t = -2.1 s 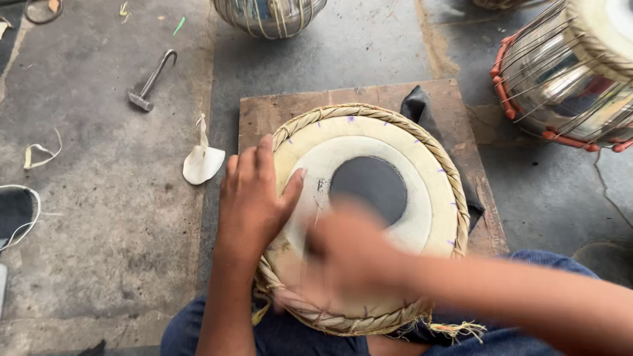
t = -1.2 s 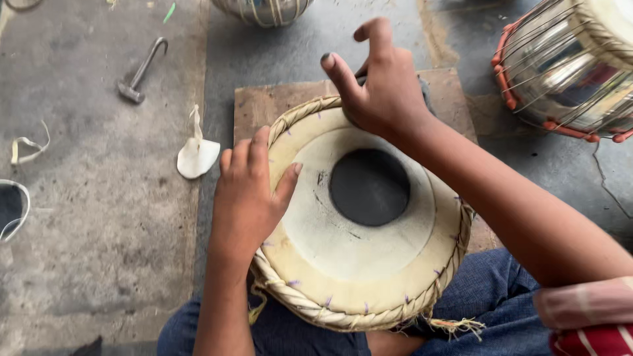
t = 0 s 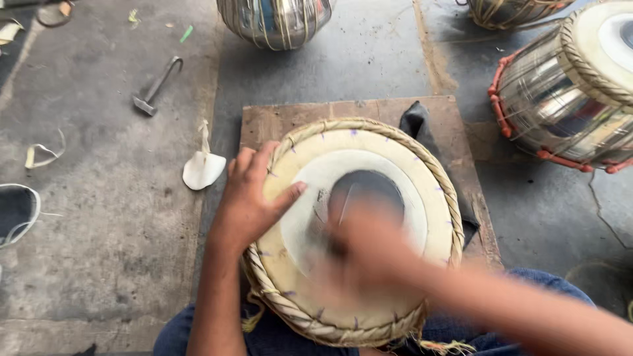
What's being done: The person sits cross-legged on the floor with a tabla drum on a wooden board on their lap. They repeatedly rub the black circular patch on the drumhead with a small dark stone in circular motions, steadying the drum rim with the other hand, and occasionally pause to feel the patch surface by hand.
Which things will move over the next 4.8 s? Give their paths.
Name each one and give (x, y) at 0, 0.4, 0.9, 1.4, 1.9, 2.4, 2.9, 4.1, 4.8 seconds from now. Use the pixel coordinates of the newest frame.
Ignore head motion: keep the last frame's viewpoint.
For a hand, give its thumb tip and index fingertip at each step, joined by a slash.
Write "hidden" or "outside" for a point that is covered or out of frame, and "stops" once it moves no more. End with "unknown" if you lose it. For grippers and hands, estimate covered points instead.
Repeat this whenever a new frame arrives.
tabla drum with cream head and black patch: (352, 229) (351, 230) (352, 225) (341, 214) (339, 218) (345, 224) (347, 222) (349, 223) (351, 227)
small dark polishing stone: (338, 245) (335, 286) hidden hidden hidden hidden (364, 112) (390, 110) (353, 275)
left hand: (304, 190)/(275, 146) (302, 186)/(275, 145) (300, 178)/(275, 142) (290, 166)/(265, 134) (277, 159)/(256, 142) (279, 160)/(269, 135) (278, 162)/(264, 135) (245, 160)/(251, 146) (291, 190)/(289, 166)
right hand: (327, 199)/(339, 161) (329, 226)/(344, 200) (340, 190)/(368, 134) (329, 158)/(345, 117) (318, 238)/(324, 208) (328, 215)/(336, 195) (338, 121)/(354, 114) (347, 149)/(351, 143) (337, 267)/(340, 241)

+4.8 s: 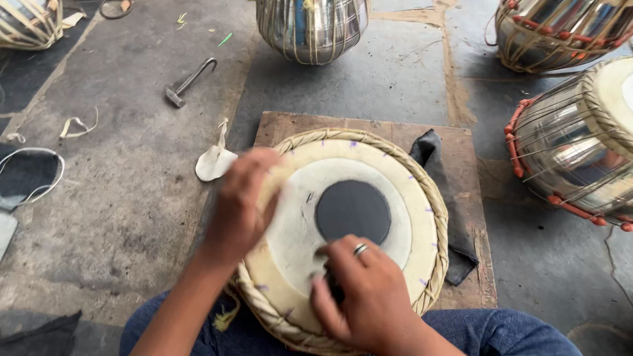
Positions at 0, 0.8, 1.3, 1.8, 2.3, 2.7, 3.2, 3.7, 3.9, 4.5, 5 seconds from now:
tabla drum with cream head and black patch: (341, 237) (331, 228) (332, 228) (328, 229) (329, 229) (328, 230) (328, 225) (325, 228) stops
left hand: (288, 191)/(291, 168) (366, 202)/(365, 197) (326, 146)/(321, 152) (362, 192)/(350, 194) (362, 195)/(340, 188) (380, 218)/(367, 218) (356, 166)/(345, 156) (347, 154)/(336, 134) (371, 196)/(366, 169) (380, 178)/(380, 146) (382, 206)/(384, 174)
right hand: (321, 275)/(328, 249) (401, 178)/(415, 153) (401, 176)/(413, 159) (406, 172)/(413, 157) (408, 172)/(414, 158) (406, 172)/(411, 159) (406, 169)/(409, 155) (408, 167)/(409, 156) (407, 168)/(409, 159) (413, 166)/(412, 160) (415, 166)/(412, 160)

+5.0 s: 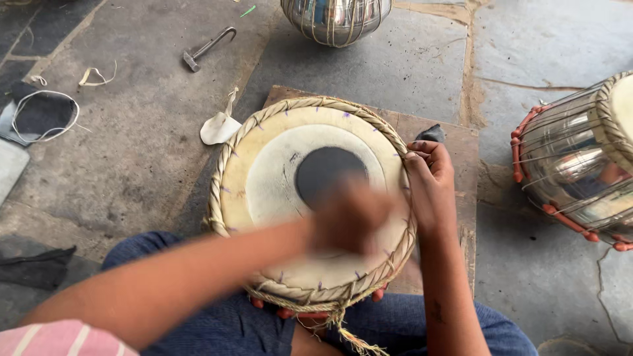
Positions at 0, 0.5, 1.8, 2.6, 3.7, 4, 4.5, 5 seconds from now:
left hand: (373, 188)/(379, 156) (323, 128)/(312, 96) (369, 226)/(372, 197) (365, 167)/(355, 139) (370, 193)/(361, 167) (381, 230)/(374, 203) (358, 143)/(340, 119) (343, 161)/(321, 137)
right hand: (413, 156)/(412, 150) (405, 153)/(410, 147) (399, 162)/(409, 152) (406, 157)/(410, 145) (403, 156)/(407, 149) (407, 154)/(410, 153) (411, 151)/(412, 152) (408, 155)/(411, 150)

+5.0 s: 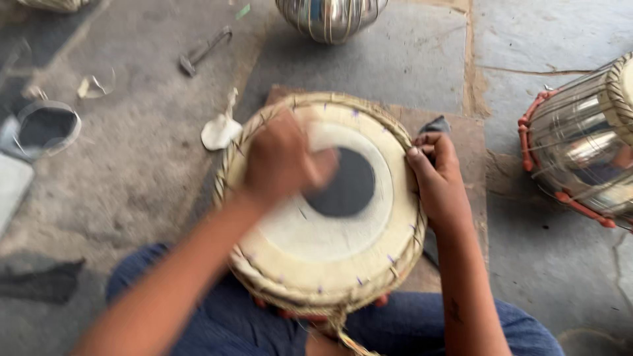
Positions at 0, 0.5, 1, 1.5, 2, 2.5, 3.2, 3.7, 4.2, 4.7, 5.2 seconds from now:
tabla drum with cream head and black patch: (320, 201) (329, 204) (338, 211) (339, 217) stops
small dark polishing stone: hidden (302, 222) (310, 285) (304, 304) (359, 221) (409, 144) hidden hidden hidden (414, 118) (314, 295)
left hand: (348, 156)/(324, 134) (349, 242)/(336, 183) (265, 177)/(239, 132) (267, 192)/(268, 155) (271, 189)/(269, 152) (278, 192)/(269, 146) (281, 190)/(270, 156) (281, 194)/(273, 154) (287, 201)/(281, 161) stops
right hand: (414, 147)/(416, 142) (414, 198)/(440, 190) (300, 276)/(307, 258) (304, 242)/(315, 231) (352, 192)/(365, 183) (359, 180)/(379, 177) (374, 169)/(382, 164) (321, 213)/(334, 205) (319, 226)/(333, 208) (359, 152)/(377, 136) (316, 247)/(332, 213)

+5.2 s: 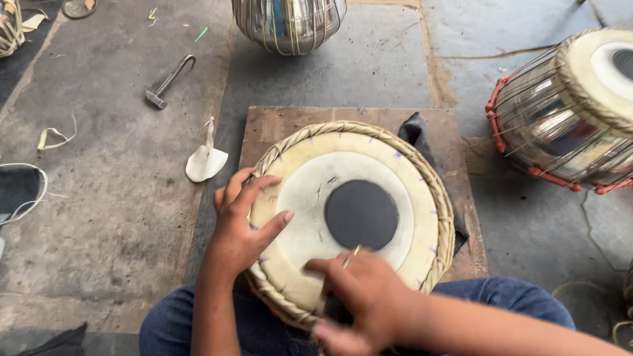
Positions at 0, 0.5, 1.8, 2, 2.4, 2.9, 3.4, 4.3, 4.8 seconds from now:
tabla drum with cream head and black patch: (348, 227) (345, 220) (326, 222) (331, 222) (325, 218) stops
left hand: (290, 221)/(274, 184) (283, 205)/(271, 166) (362, 181)/(351, 172) (350, 173)/(338, 163) (343, 153)/(328, 143) (380, 203)/(367, 189) (390, 211)/(380, 192) (370, 144)/(350, 127) (409, 221)/(398, 197)
right hand: (330, 262)/(337, 226) (344, 165)/(356, 138) (405, 170)/(412, 147) (403, 173)/(410, 150) (410, 170)/(413, 152) (410, 172)/(417, 158) (411, 170)/(418, 158) (418, 164)/(421, 156) (416, 167)/(421, 158)

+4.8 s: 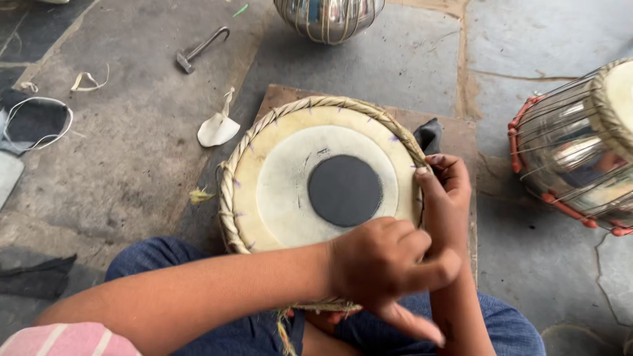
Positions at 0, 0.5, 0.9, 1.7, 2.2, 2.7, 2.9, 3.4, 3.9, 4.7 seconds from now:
left hand: (405, 223)/(398, 195) (401, 128)/(383, 102) (399, 135)/(379, 108) (375, 191)/(355, 161) (369, 199)/(349, 168) (373, 168)/(346, 138) (381, 193)/(361, 156) (389, 141)/(358, 107) (426, 216)/(411, 171) (382, 132)/(345, 94)
right hand: (424, 171)/(431, 162) (428, 170)/(433, 162) (435, 167)/(438, 164) (426, 169)/(431, 165) (425, 169)/(430, 165) (428, 167)/(431, 165) (428, 168)/(432, 166) (431, 168)/(432, 168) (459, 172)/(437, 170) (438, 176)/(436, 172)

